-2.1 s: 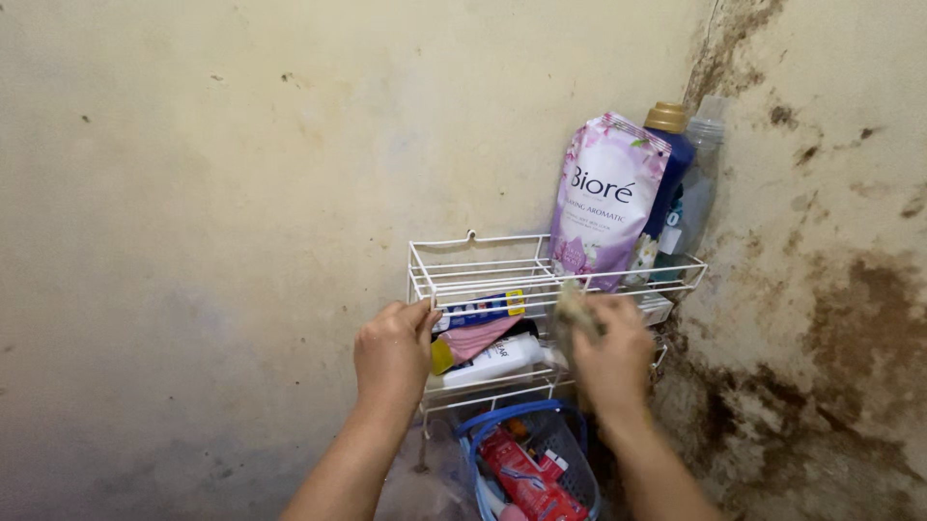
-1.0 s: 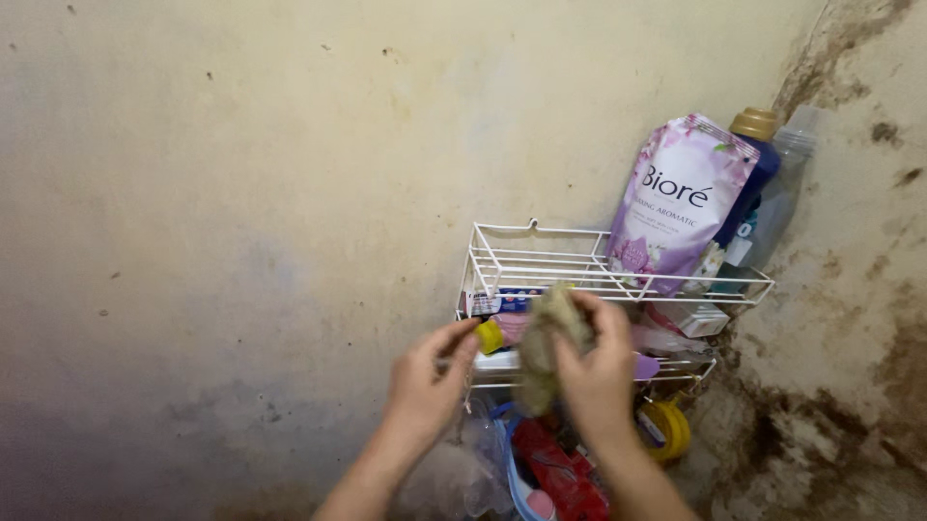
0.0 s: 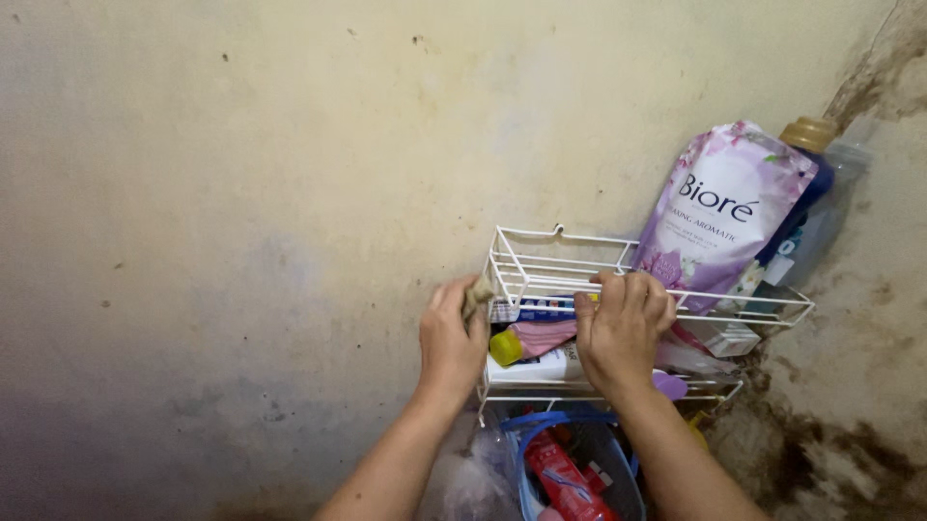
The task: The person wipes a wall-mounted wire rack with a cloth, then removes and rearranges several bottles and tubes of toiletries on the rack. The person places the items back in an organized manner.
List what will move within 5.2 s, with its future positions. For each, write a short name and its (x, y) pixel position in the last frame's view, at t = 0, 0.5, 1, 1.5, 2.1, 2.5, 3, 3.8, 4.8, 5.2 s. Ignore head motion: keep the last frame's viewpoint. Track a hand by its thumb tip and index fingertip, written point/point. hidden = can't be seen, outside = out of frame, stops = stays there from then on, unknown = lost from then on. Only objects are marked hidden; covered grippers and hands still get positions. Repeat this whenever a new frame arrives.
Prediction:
olive-green cloth: (477, 294) (483, 334) (499, 351) (556, 275) (831, 322) (740, 349) (648, 334) (673, 352) (606, 377) (475, 334)
left hand: (481, 307)/(478, 277) (472, 353)/(482, 321) (490, 345)/(485, 319) (523, 294)/(515, 278) (522, 303)/(512, 297) (523, 304)/(512, 300) (521, 302)/(511, 298) (521, 301)/(512, 299) (518, 310)/(519, 290) (489, 312)/(493, 296)
right hand: (577, 297)/(599, 277) (578, 295)/(603, 275) (544, 356)/(552, 312) (554, 305)/(548, 267) (818, 327)/(841, 296) (742, 326)/(761, 303) (644, 332)/(659, 301) (689, 313)/(709, 282) (618, 305)/(620, 278) (502, 355)/(494, 311)

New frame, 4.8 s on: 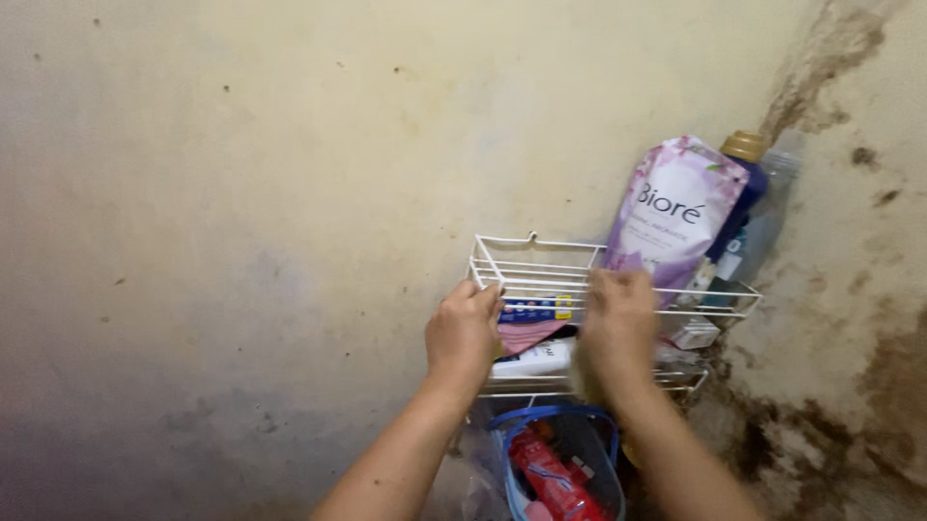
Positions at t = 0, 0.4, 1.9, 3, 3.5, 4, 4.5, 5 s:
olive-green cloth: (582, 362) (465, 323) (579, 312) (549, 300) (568, 300) (592, 286) (586, 282) (536, 300)
left hand: (502, 305)/(501, 288) (477, 303)/(479, 293) (506, 314)/(494, 307) (499, 305)/(490, 308) stops
right hand: (589, 297)/(589, 273) (489, 336)/(480, 301) (575, 328)/(579, 299) (514, 281)/(517, 270) (543, 269)/(552, 260) (572, 288)/(564, 278) (596, 286)/(572, 287) (542, 321)/(529, 304)

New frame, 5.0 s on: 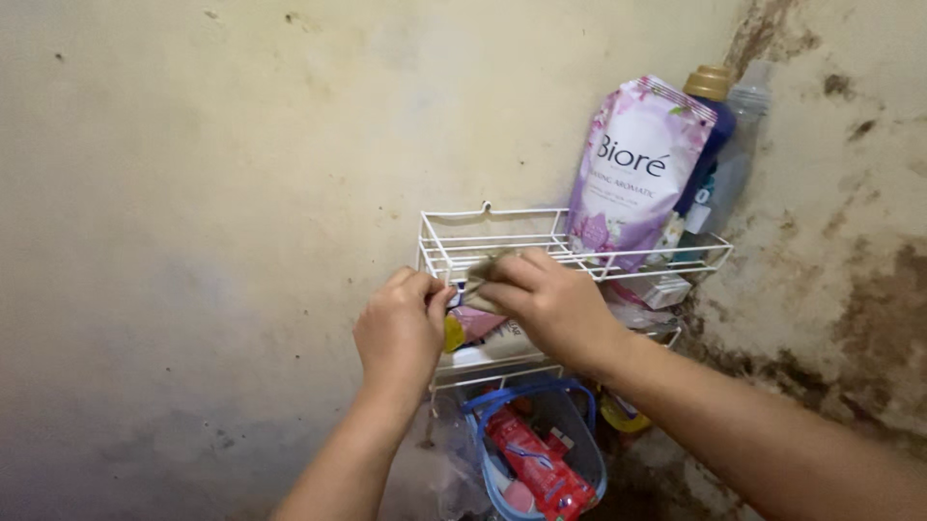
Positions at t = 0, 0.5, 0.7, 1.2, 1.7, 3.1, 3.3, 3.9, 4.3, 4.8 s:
olive-green cloth: (488, 285) (716, 347) (763, 420) (761, 497) (803, 473) hidden (634, 498) (658, 477) (659, 477) (665, 481)
small bottle with purple cap: (590, 343) (590, 343) (590, 343) (597, 342) (678, 409) (662, 468) (664, 456) (585, 222) (576, 245) (588, 254)
left hand: (448, 290)/(440, 293) (453, 303)/(421, 272) (559, 376)/(556, 341) (584, 356)/(586, 328) (652, 379)/(631, 349) (668, 470)/(615, 424) (655, 432)/(616, 382) (587, 230)/(578, 186) (553, 264)/(563, 214) (481, 345)/(476, 330)
right hand: (497, 308)/(480, 291) (724, 321)/(727, 296) (791, 384)/(785, 362) (789, 492)/(777, 468) (834, 461)/(825, 422) (647, 436)/(592, 430) (656, 429)/(618, 427) (716, 465)/(689, 448) (719, 463)/(684, 449) (722, 470)/(688, 457)

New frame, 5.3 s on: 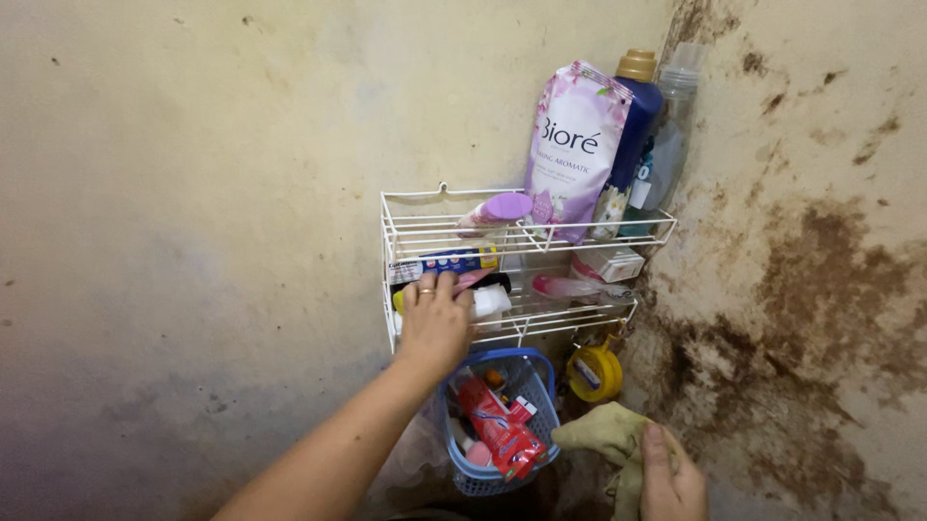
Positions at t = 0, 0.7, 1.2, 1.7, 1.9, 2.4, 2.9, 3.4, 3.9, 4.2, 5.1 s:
olive-green cloth: (608, 441) (626, 455) (635, 421) (500, 338) (511, 317) (547, 373) (516, 419) (550, 410) (501, 310) (465, 400) (505, 479)
white Clear shampoo bottle: (475, 304) (487, 298) (482, 303) (511, 425) (508, 450) (498, 429) (464, 366) (475, 366) (505, 408) (461, 348) (502, 357)
left hand: (469, 325)/(464, 297) (494, 316)/(487, 276) (490, 318)/(475, 279) (499, 358)/(515, 333) (504, 361)/(530, 345) (518, 396)/(516, 370) (492, 382)/(436, 324) (514, 357)/(477, 325) (471, 339)/(498, 317) (420, 315)/(468, 310) (543, 373)/(478, 323)
right hand: (654, 431)/(628, 420) (673, 444)/(652, 435) (681, 417)/(641, 392) (504, 376)/(502, 326) (513, 337)/(519, 300) (572, 341)/(539, 343) (528, 391)/(495, 384) (592, 379)/(551, 375) (500, 338)/(501, 291) (459, 423)/(458, 367) (526, 365)/(494, 358)

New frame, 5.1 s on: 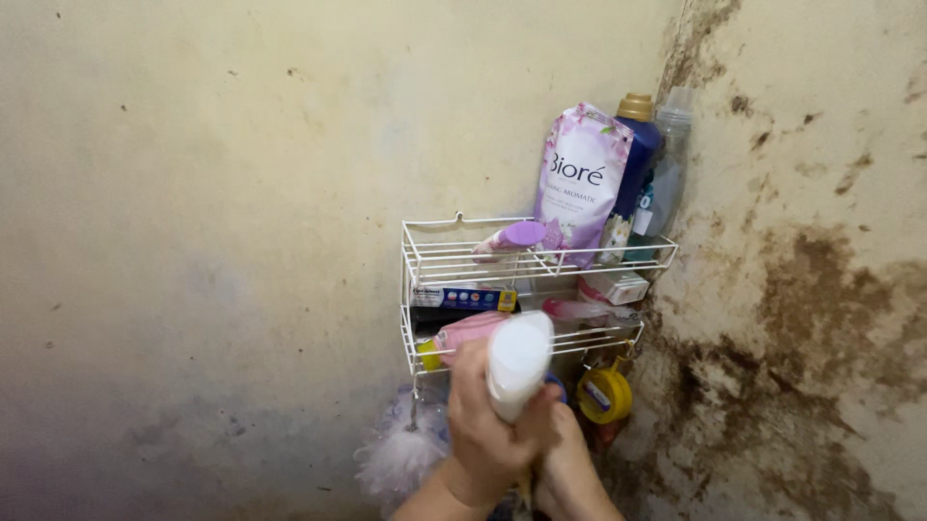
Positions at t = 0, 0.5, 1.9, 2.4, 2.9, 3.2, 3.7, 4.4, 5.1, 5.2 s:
olive-green cloth: (517, 495) (567, 439) (622, 467) (615, 462) (628, 444) (625, 392) (630, 393) (647, 400) (595, 156) (568, 167)
white Clear shampoo bottle: (516, 369) (459, 178) (470, 233) stops
pink tube with yellow cap: (463, 337) (463, 337) (475, 342) (483, 339) (491, 321) (550, 348) (589, 406) (556, 393) (550, 172) (531, 181)
left hand: (554, 383)/(494, 336) (490, 198)/(453, 171) (434, 348)/(428, 344) (438, 341)/(434, 334) (451, 330)/(449, 316) (522, 362)/(512, 354) (570, 424)/(569, 409) (534, 409)/(535, 410) (505, 446)/(501, 434) (495, 457)/(491, 445)
right hand: (536, 383)/(505, 377) (599, 397)/(563, 405) (655, 438)/(623, 438) (650, 436)/(622, 434) (658, 434)/(633, 424) (628, 414)/(636, 377) (647, 343)/(627, 333) (649, 350)/(633, 353) (571, 151)/(594, 139) (547, 162)/(573, 155)

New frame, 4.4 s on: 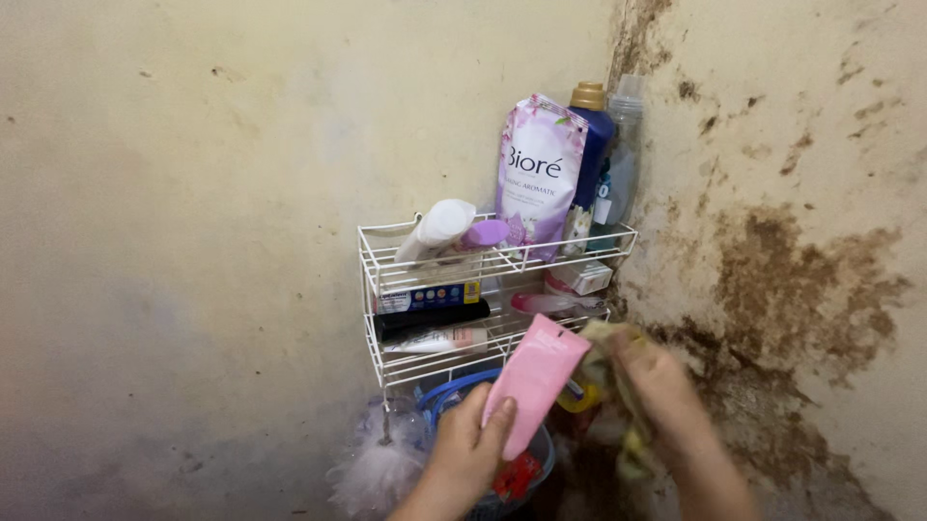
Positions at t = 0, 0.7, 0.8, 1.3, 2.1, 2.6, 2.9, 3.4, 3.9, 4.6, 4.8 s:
olive-green cloth: (620, 384) (555, 146) (529, 158) (526, 172) (568, 239) (606, 295) (620, 346) (660, 409) (642, 409) (529, 375) (540, 358)
pink tube with yellow cap: (532, 386) (511, 164) (492, 174) (485, 186) (514, 229) (519, 239) stops
small white and pale pink tube: (437, 340) (437, 340) (437, 340) (437, 340) (437, 340) (437, 340) (437, 340) (464, 324) (476, 305) (545, 418) (537, 411)
left hand: (512, 403)/(513, 404) (485, 443)/(481, 431) (476, 454)/(471, 443) (439, 412)/(432, 401) (421, 329)/(411, 300) (421, 345)/(431, 327) (440, 343)/(454, 329) (445, 342)/(450, 330) (451, 335)/(454, 295) (546, 456)/(535, 408) (541, 441)/(540, 419)
right hand: (619, 334)/(603, 339) (530, 142)/(552, 129) (508, 153)/(533, 145) (502, 169)/(535, 161) (550, 250)/(553, 220) (587, 299)/(594, 274) (601, 347)/(605, 330) (640, 411)/(646, 390) (623, 415)/(628, 393) (541, 326)/(522, 357) (571, 326)/(532, 341)

